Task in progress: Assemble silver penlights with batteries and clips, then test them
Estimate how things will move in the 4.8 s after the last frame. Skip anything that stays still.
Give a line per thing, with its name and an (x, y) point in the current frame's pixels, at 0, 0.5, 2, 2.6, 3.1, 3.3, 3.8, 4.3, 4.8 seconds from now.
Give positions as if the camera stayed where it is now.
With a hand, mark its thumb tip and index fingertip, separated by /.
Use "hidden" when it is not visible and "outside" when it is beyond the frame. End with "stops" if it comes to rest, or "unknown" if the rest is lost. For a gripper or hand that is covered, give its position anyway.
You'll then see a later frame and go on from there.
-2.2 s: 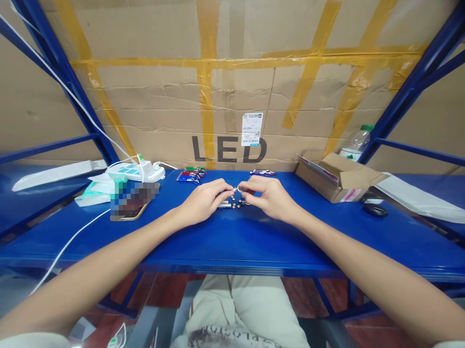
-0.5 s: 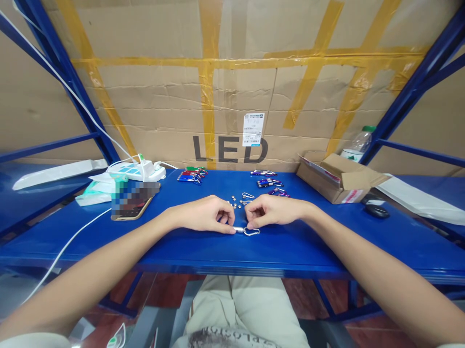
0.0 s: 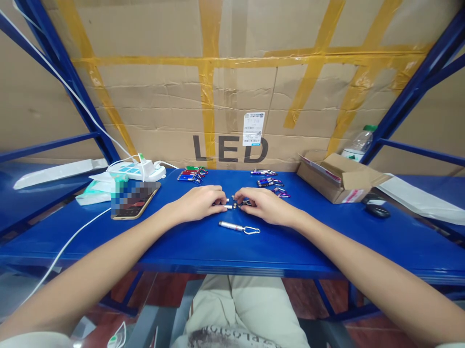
silver penlight body: (225, 206) (224, 196) (221, 192) (221, 192) (222, 192) (223, 193) (224, 194) (224, 194) (230, 199)
silver button battery: hidden hidden hidden hidden hidden hidden hidden (239, 213) (238, 197)
left hand: (225, 207)/(223, 205) (228, 197)/(225, 197) (224, 192)/(221, 192) (223, 191)/(220, 192) (224, 192)/(221, 192) (226, 193)/(222, 193) (227, 194)/(223, 193) (227, 195)/(224, 194) (236, 205)/(234, 202)
right hand: (242, 206)/(235, 204) (243, 208)/(236, 207) (241, 213)/(234, 208) (239, 205)/(232, 205) (241, 211)/(233, 209) (243, 211)/(234, 209) (240, 215)/(231, 202) (243, 213)/(231, 205) (242, 198)/(235, 181)

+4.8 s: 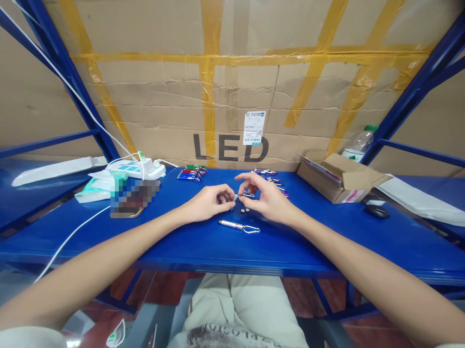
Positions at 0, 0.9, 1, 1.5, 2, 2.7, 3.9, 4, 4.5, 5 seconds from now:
silver button battery: (243, 211) (243, 211) (243, 211) (243, 211) (242, 210) (238, 196) hidden hidden hidden hidden
silver button battery: (247, 210) (247, 210) (247, 210) (247, 210) (247, 210) (247, 210) (247, 209) (248, 209) (243, 201) (238, 198)
right hand: (242, 197)/(235, 180) (239, 198)/(234, 182) (238, 199)/(234, 183) (246, 211)/(236, 200) (246, 212)/(239, 206) (242, 196)/(237, 185) (251, 210)/(242, 204) (251, 210)/(242, 203) (246, 202)/(239, 194) (240, 198)/(235, 187)

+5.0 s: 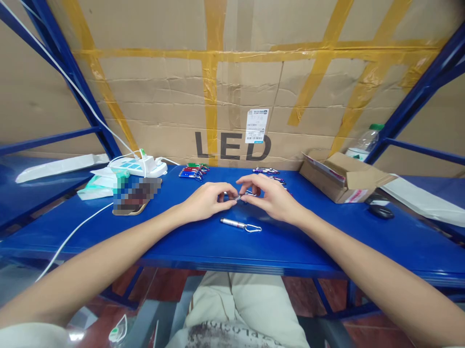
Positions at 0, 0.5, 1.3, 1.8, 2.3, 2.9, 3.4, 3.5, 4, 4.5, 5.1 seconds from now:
right hand: (242, 197)/(237, 186) (249, 191)/(242, 185) (245, 191)/(246, 192) (244, 192)/(245, 193) (243, 194)/(245, 195) (243, 194)/(247, 195) (241, 193)/(248, 194) (241, 193)/(249, 194) (240, 196)/(246, 194) (239, 192)/(244, 194) (238, 190)/(247, 201)

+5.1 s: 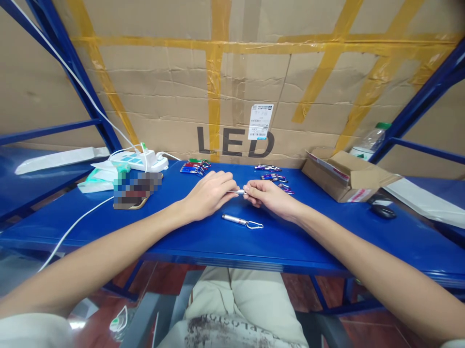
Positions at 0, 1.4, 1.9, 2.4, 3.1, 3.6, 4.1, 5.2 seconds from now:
silver carabiner clip: (254, 197) (254, 197) (254, 197) (255, 200) (250, 188) (248, 188) (247, 190) (245, 187)
right hand: (241, 186)/(249, 198) (243, 190)/(248, 198) (260, 196)/(259, 195) (257, 207)/(259, 206) (248, 192)/(247, 187) (248, 193)/(241, 188) (247, 192)/(242, 197) (247, 190)/(239, 188)

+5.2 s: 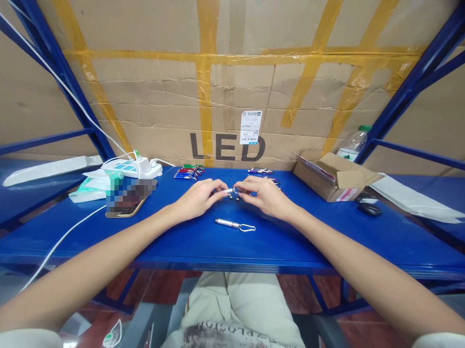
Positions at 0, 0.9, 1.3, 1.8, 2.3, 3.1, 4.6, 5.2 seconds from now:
silver penlight body: (229, 190) (231, 213) (234, 217) stops
silver carabiner clip: (238, 190) (243, 216) (246, 220) (250, 222) stops
left hand: (228, 193)/(228, 192) (231, 213)/(230, 211) (233, 216)/(231, 217) (227, 196)/(227, 197) (218, 194)/(222, 194) (228, 196)/(226, 195) (222, 192)/(222, 193) (221, 190)/(220, 191)
right hand: (239, 194)/(232, 192) (245, 213)/(246, 214) (247, 219)/(249, 220) (243, 199)/(240, 197) (242, 202)/(236, 201) (243, 208)/(240, 205) (239, 203)/(233, 202) (235, 202)/(227, 197)

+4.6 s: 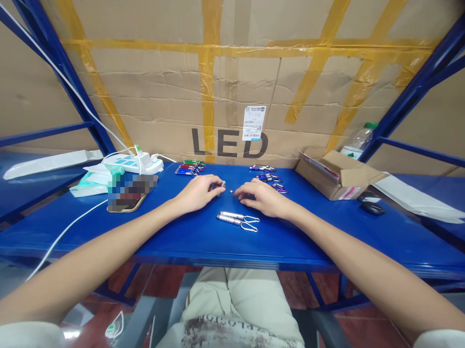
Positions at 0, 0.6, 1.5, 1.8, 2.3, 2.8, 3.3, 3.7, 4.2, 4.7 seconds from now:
silver penlight body: (221, 185) (220, 184) (220, 183) (220, 183) (222, 179) (229, 194) (229, 197) (230, 195) stops
silver button battery: hidden hidden hidden hidden (243, 204) (247, 201) (244, 194) (238, 192) stops
left hand: (224, 188)/(224, 189) (223, 186)/(222, 188) (223, 186)/(221, 188) (223, 186)/(222, 188) (228, 180)/(223, 183) (234, 198)/(237, 196) (233, 204)/(235, 202) (234, 201)/(235, 199) (235, 200)/(235, 198) (235, 198)/(235, 195)
right hand: (241, 200)/(234, 199) (237, 198)/(229, 193) (245, 200)/(236, 201) (246, 202)/(237, 201) (247, 202)/(236, 195) (248, 201)/(238, 196) (246, 195)/(235, 185) (239, 194)/(232, 180) (239, 193)/(232, 182) (239, 191)/(231, 187)

